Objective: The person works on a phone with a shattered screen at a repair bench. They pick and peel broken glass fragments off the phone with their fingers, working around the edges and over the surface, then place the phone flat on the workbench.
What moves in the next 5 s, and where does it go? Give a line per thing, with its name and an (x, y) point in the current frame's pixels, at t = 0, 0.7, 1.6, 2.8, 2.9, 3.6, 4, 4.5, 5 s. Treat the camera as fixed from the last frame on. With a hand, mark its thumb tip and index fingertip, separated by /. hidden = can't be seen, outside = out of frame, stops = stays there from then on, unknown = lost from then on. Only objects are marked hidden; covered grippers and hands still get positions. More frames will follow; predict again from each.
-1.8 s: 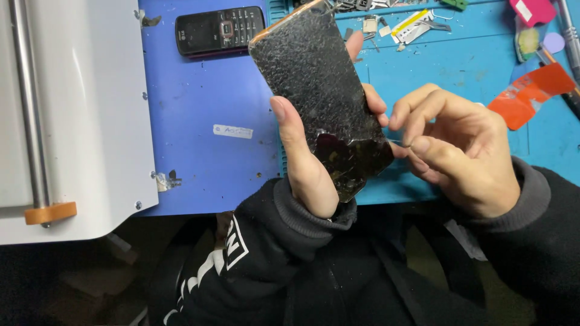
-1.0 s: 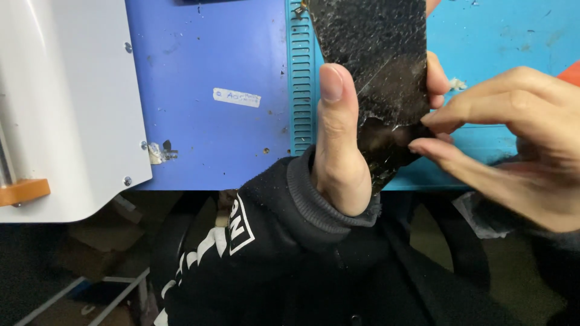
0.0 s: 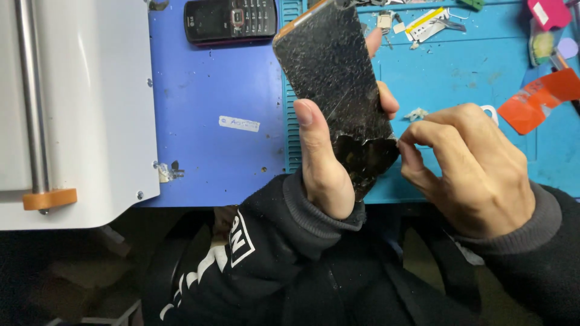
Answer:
shattered black phone screen: (339, 95) (342, 93) (352, 98) (351, 98) (344, 95) (350, 97) (356, 98) (362, 102) (363, 100)
left hand: (294, 110)/(364, 58) (288, 96)/(367, 43) (308, 99)/(381, 52) (300, 93)/(382, 51) (291, 89)/(377, 50) (307, 94)/(382, 51) (316, 97)/(384, 54) (314, 85)/(389, 47) (321, 95)/(399, 75)
right hand: (408, 147)/(415, 132) (427, 136)/(443, 120) (408, 165)/(403, 122) (414, 154)/(461, 103) (407, 154)/(440, 106) (414, 137)/(384, 113) (404, 156)/(401, 133) (445, 137)/(451, 135) (397, 151)/(433, 88)

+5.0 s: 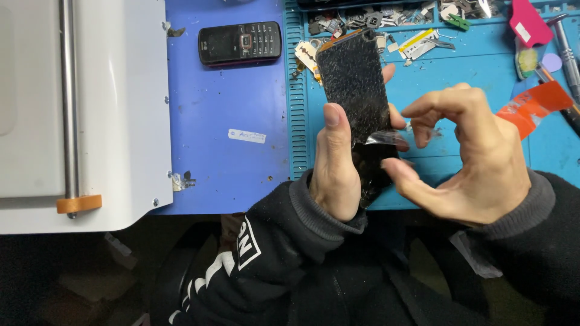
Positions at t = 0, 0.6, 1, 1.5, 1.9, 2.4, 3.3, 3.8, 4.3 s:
shattered black phone screen: (359, 115) (358, 112) (355, 115) (363, 119) (355, 120) (354, 121) (351, 118) (347, 108) (346, 106)
left hand: (321, 111)/(390, 94) (334, 135)/(383, 89) (329, 134)/(376, 81) (326, 127)/(381, 64) (306, 112)/(374, 66) (307, 110)/(376, 67) (311, 108)/(376, 68) (307, 97)/(373, 61) (307, 101)/(372, 60)
right hand: (392, 161)/(419, 104) (406, 146)/(409, 127) (409, 159)/(415, 158) (447, 162)/(446, 136) (462, 133)/(484, 108) (476, 146)/(471, 141) (477, 113)/(483, 88) (443, 133)/(422, 110) (415, 135)/(422, 115)

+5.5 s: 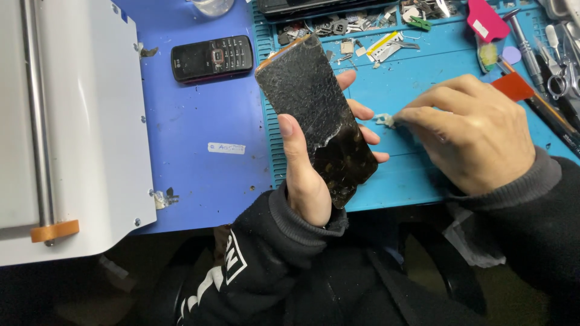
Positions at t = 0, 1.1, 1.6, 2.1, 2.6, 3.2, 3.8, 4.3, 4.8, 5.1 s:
shattered black phone screen: (318, 120) (326, 131) (328, 130) (327, 130) (327, 129) (328, 128) (329, 128) (328, 127) (328, 127) (324, 123)
small whitish wad of adhesive: (385, 120) (397, 143) (394, 82) stops
left hand: (273, 119)/(345, 75) (279, 121)/(347, 79) (283, 119)/(348, 80) stops
right hand: (422, 133)/(403, 116) (413, 141)/(417, 130) (412, 132)/(418, 118) (429, 145)/(436, 133) (418, 141)/(428, 131) (418, 134)/(418, 127) (418, 114)/(426, 112) (410, 132)/(408, 111) (418, 122)/(410, 95) (446, 105)/(446, 104)

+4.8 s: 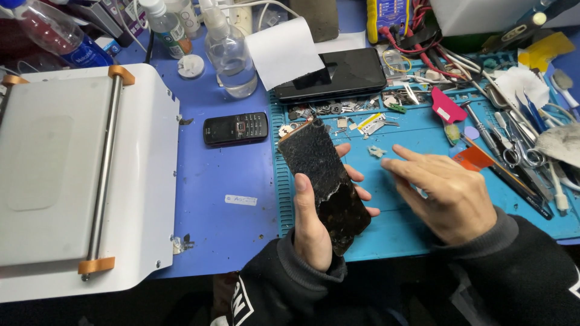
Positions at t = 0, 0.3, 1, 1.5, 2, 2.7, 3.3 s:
small whitish wad of adhesive: (376, 151) (376, 151) (376, 151) (374, 161) (369, 181) (369, 163) (369, 163)
right hand: (397, 183)/(388, 162) (417, 171)/(416, 170) (388, 161)/(382, 149) (380, 172)/(380, 162) (386, 194)/(375, 176) (379, 200)/(392, 190) (401, 191)/(399, 184)

